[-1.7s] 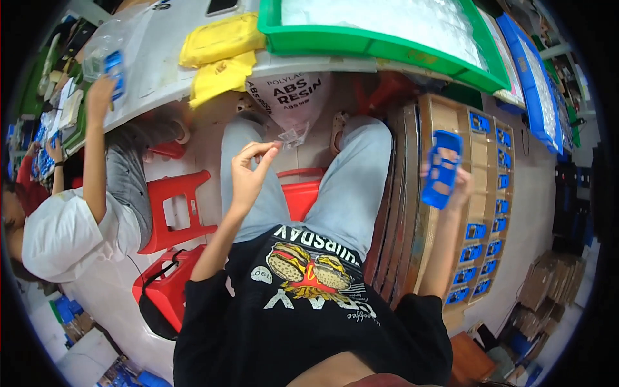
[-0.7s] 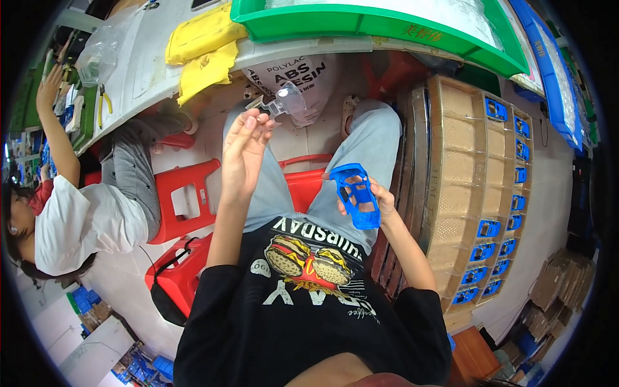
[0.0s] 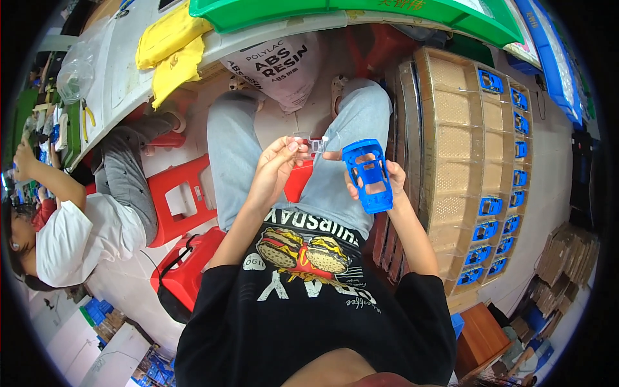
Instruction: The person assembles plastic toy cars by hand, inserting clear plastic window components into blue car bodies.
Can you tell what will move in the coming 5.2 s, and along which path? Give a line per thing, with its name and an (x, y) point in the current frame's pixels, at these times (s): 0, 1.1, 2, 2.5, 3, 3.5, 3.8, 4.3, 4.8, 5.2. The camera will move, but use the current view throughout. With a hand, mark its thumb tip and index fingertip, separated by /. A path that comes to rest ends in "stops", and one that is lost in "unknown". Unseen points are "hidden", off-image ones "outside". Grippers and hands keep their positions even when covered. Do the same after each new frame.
blue toy car body: (368, 175) (353, 160) (347, 160) (348, 161) (348, 160) (347, 160) (334, 153) (326, 141) (116, 72) (115, 70)
clear plastic window piece: (309, 145) (354, 160) (348, 159) (348, 159) (349, 158) (349, 158) (334, 151) (326, 141) hidden hidden
left hand: (291, 145)/(300, 141) (365, 192)/(362, 161) (343, 151)/(336, 143) (344, 153)/(335, 143) (345, 151)/(337, 145) (344, 148)/(335, 149) (333, 142)/(323, 144) (339, 153)/(314, 127) (120, 65)/(112, 74) outside
right hand: (391, 160)/(348, 158) (372, 145)/(346, 142) (352, 153)/(352, 152) (353, 153)/(356, 154) (356, 151)/(358, 149) (353, 153)/(354, 149) (342, 162)/(338, 153) (334, 176)/(336, 149) (488, 187)/(501, 193) (488, 192)/(497, 204)

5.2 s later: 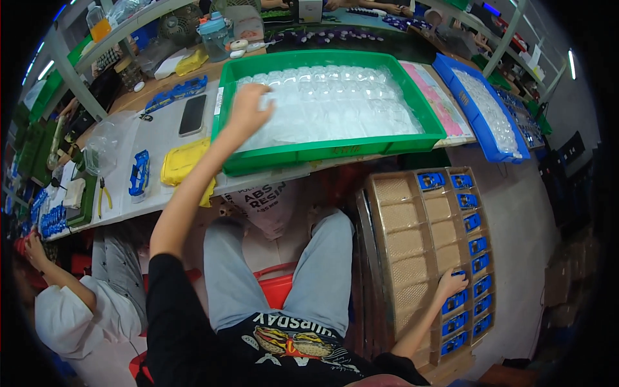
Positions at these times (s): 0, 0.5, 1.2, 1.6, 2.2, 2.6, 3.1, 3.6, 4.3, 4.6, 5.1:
blue toy car body: (457, 279) (463, 273) (296, 282) (311, 282) (312, 286) (329, 276) (325, 284) (326, 278) (328, 276) (328, 275) (314, 293)
clear plastic window piece: hidden (304, 110) (294, 242) (235, 217) (187, 195) (281, 268) (296, 268) (299, 267) (299, 272) (293, 274) (291, 292)
left hand: (268, 103)/(266, 92) (314, 113)/(313, 108) (289, 258)/(293, 255) (237, 227)/(235, 222) (196, 218)/(197, 211) (276, 275)/(275, 269) (292, 277)/(295, 273) (293, 280)/(295, 280) (284, 270)/(292, 272) (270, 258)/(279, 261) (294, 283)/(297, 280)
right hand: (452, 269)/(465, 275) (463, 266)/(474, 272) (320, 281)/(299, 259) (326, 277)/(304, 262) (325, 277)/(302, 267) (347, 267)/(313, 256) (337, 277)/(304, 266) (341, 269)/(310, 256) (344, 268)/(315, 252) (343, 268)/(313, 253) (320, 292)/(298, 280)

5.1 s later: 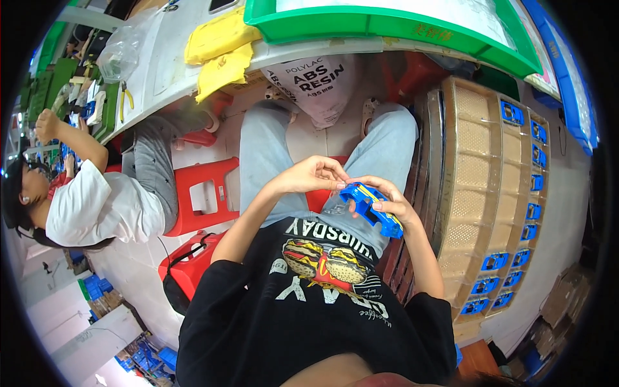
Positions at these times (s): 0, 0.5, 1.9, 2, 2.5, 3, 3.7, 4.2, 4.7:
blue toy car body: (372, 209) (395, 177) (389, 172) (395, 168) (393, 175) (361, 176) (295, 175) (301, 175) (287, 174)
clear plastic window piece: (339, 196) (241, 92) (387, 181) (382, 180) (393, 185) (368, 176) (306, 173) (311, 173) (298, 172)
left hand: (344, 186)/(349, 183) (235, 100)/(239, 93) (372, 202)/(382, 198) (368, 197)/(374, 192) (378, 214)/(391, 207) (373, 226)/(376, 187) (295, 167)/(291, 157) (305, 164)/(303, 159) (293, 161)/(287, 166)
right hand: (376, 206)/(350, 184) (410, 161)/(388, 154) (406, 171)/(385, 154) (397, 176)/(393, 149) (378, 200)/(415, 178) (369, 198)/(389, 195) (305, 170)/(307, 163) (314, 168)/(319, 171) (303, 183)/(303, 170)

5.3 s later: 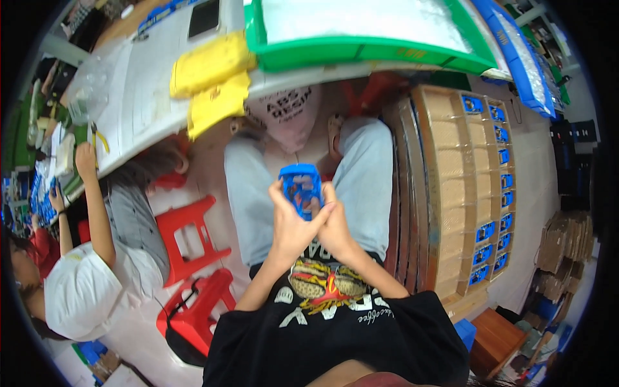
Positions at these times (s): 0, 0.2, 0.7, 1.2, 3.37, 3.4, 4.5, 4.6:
blue toy car body: (303, 192) (234, 151) (142, 90) (142, 90) (142, 90) (142, 90) hidden hidden
blue toy car body: (486, 231) (486, 231) (486, 231) (486, 231) (349, 194) (352, 195) (361, 183) (359, 180)
clear plastic window piece: hidden hidden hidden hidden (308, 171) (310, 172) (319, 180) (332, 191)
left hand: (328, 202)/(288, 178) (254, 155)/(214, 138) (205, 8)/outside outside (299, 204)/(310, 192) (300, 204)/(310, 192) (312, 203)/(313, 195) (319, 215)/(322, 206)
right hand: (310, 204)/(314, 196) (296, 225)/(309, 181) (442, 193)/(448, 185) (474, 241)/(482, 241) (369, 177)/(340, 167) (371, 177)/(340, 166) (379, 186)/(367, 156) (361, 198)/(378, 155)

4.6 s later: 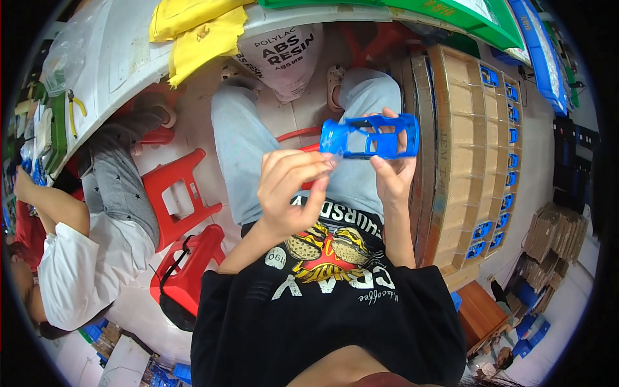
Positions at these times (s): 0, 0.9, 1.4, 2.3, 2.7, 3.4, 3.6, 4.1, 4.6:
blue toy car body: (370, 137) (377, 151) (354, 153) (337, 151) (336, 151) (337, 151) (338, 151) (330, 147) (332, 145)
clear plastic window piece: (339, 148) (379, 150) (355, 154) (338, 152) (337, 152) (338, 149) (339, 149) (331, 142) (334, 141)
left hand: (322, 175)/(326, 166) (382, 201)/(383, 175) (358, 156)/(352, 124) (339, 141)/(334, 133) (334, 140)/(330, 133) (333, 144)/(327, 133) (334, 143)/(328, 131) (328, 135)/(320, 124) (332, 135)/(325, 125)
right hand: (371, 158)/(392, 110) (381, 182)/(406, 174) (337, 179)/(389, 166) (344, 147)/(342, 135) (344, 146)/(342, 138) (346, 142)/(347, 141) (347, 142)/(349, 141) (340, 140)/(347, 135) (343, 142)/(348, 133)

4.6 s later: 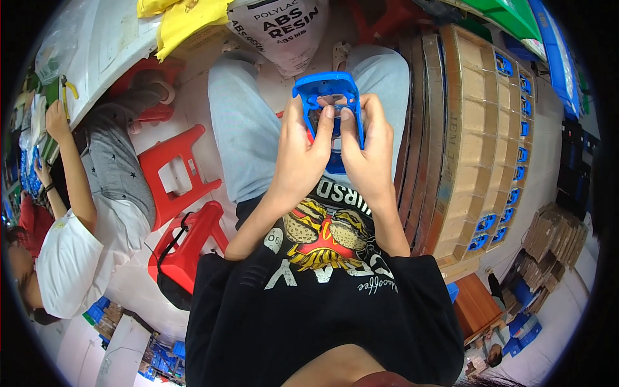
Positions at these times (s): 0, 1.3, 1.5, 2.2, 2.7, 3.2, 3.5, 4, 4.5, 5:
blue toy car body: (331, 121) (246, 81) (96, 39) (96, 31) (96, 31) (96, 31) (96, 31) (96, 31) hidden hidden
blue toy car body: (486, 223) (486, 223) (486, 223) (486, 223) (486, 223) (480, 223) (503, 238) (400, 64) (329, 61) (370, 76)
clear plastic window piece: hidden hidden hidden hidden hidden hidden outside (232, 61) (228, 29) (343, 102)
left hand: (331, 110)/(323, 99) (266, 92)/(224, 70) (109, 36)/(90, 47) unknown
right hand: (344, 118)/(349, 108) (283, 178)/(288, 116) (313, 153)/(316, 100) (479, 173)/(482, 169) (473, 215)/(482, 223) (480, 214)/(485, 222) (504, 236)/(508, 243) (436, 78)/(397, 45) (370, 66)/(334, 45) (401, 84)/(361, 62)

